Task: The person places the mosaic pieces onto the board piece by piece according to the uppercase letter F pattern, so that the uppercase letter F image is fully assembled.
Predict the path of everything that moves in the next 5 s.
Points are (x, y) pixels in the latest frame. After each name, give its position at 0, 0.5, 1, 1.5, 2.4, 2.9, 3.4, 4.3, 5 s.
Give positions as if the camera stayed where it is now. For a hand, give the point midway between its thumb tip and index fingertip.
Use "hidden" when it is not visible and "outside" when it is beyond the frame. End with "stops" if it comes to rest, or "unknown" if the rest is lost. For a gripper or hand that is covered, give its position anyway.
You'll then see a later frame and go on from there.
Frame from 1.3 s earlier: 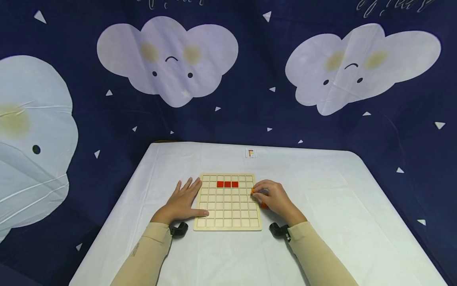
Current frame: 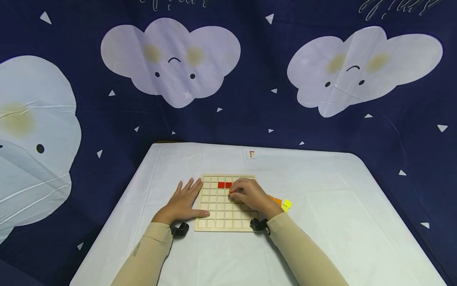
orange square mosaic tile: (231, 192) (224, 194) (221, 192) stops
right hand: (231, 196) (224, 195) (221, 194) (219, 194) (221, 194) (250, 188) (278, 194) (282, 202) (278, 203)

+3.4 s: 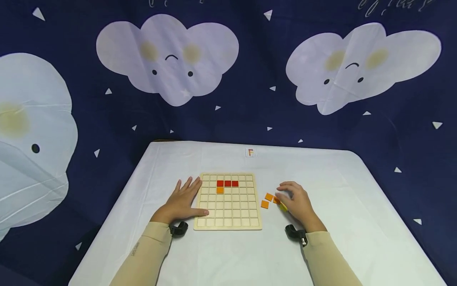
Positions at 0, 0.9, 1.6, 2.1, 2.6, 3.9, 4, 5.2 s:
orange square mosaic tile: (276, 200) (276, 200) (276, 199) (275, 198) (275, 198) (265, 190) (264, 190) (251, 186)
right hand: (277, 192) (281, 200) (277, 201) (276, 200) (275, 199) (266, 194) (265, 194) (251, 189)

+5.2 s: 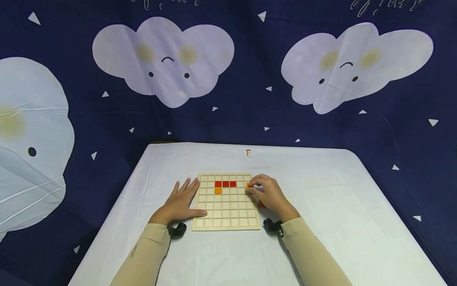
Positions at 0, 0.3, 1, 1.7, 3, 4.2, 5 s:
orange square mosaic tile: (248, 186) (243, 185) (230, 189) (221, 199) stops
right hand: (249, 189) (243, 188) (230, 192) (220, 200) (218, 203) (263, 199) (261, 207)

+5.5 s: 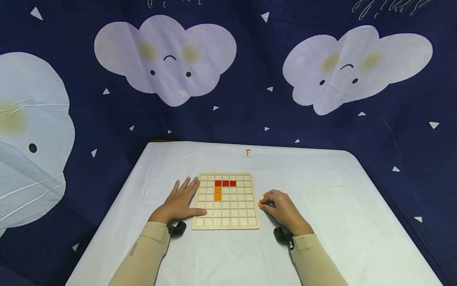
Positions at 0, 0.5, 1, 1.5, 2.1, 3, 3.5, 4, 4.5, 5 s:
orange square mosaic tile: (261, 203) (261, 203) (261, 201) (261, 200) (258, 194) (253, 186) (250, 184) (246, 183) (242, 183) (237, 184)
right hand: (261, 207) (261, 206) (262, 204) (261, 203) (259, 198) (254, 189) (251, 188) (247, 186) (243, 187) (238, 188)

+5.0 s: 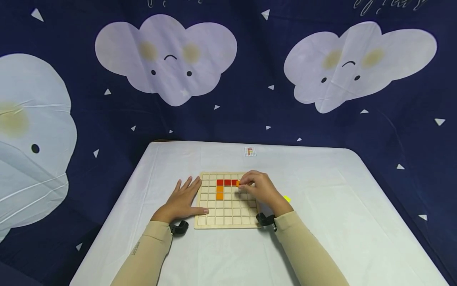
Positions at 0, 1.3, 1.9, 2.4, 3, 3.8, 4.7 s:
orange square mosaic tile: (239, 184) (227, 192) (221, 199) (218, 204) stops
right hand: (240, 187) (228, 196) (222, 203) (219, 208) (218, 207) (233, 200) (268, 196)

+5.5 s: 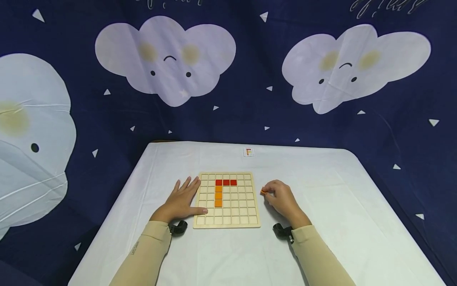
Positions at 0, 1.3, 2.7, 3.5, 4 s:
orange square mosaic tile: (263, 192) (221, 207) (217, 211) stops
right hand: (264, 193) (222, 208) (221, 214) (281, 201) (286, 204)

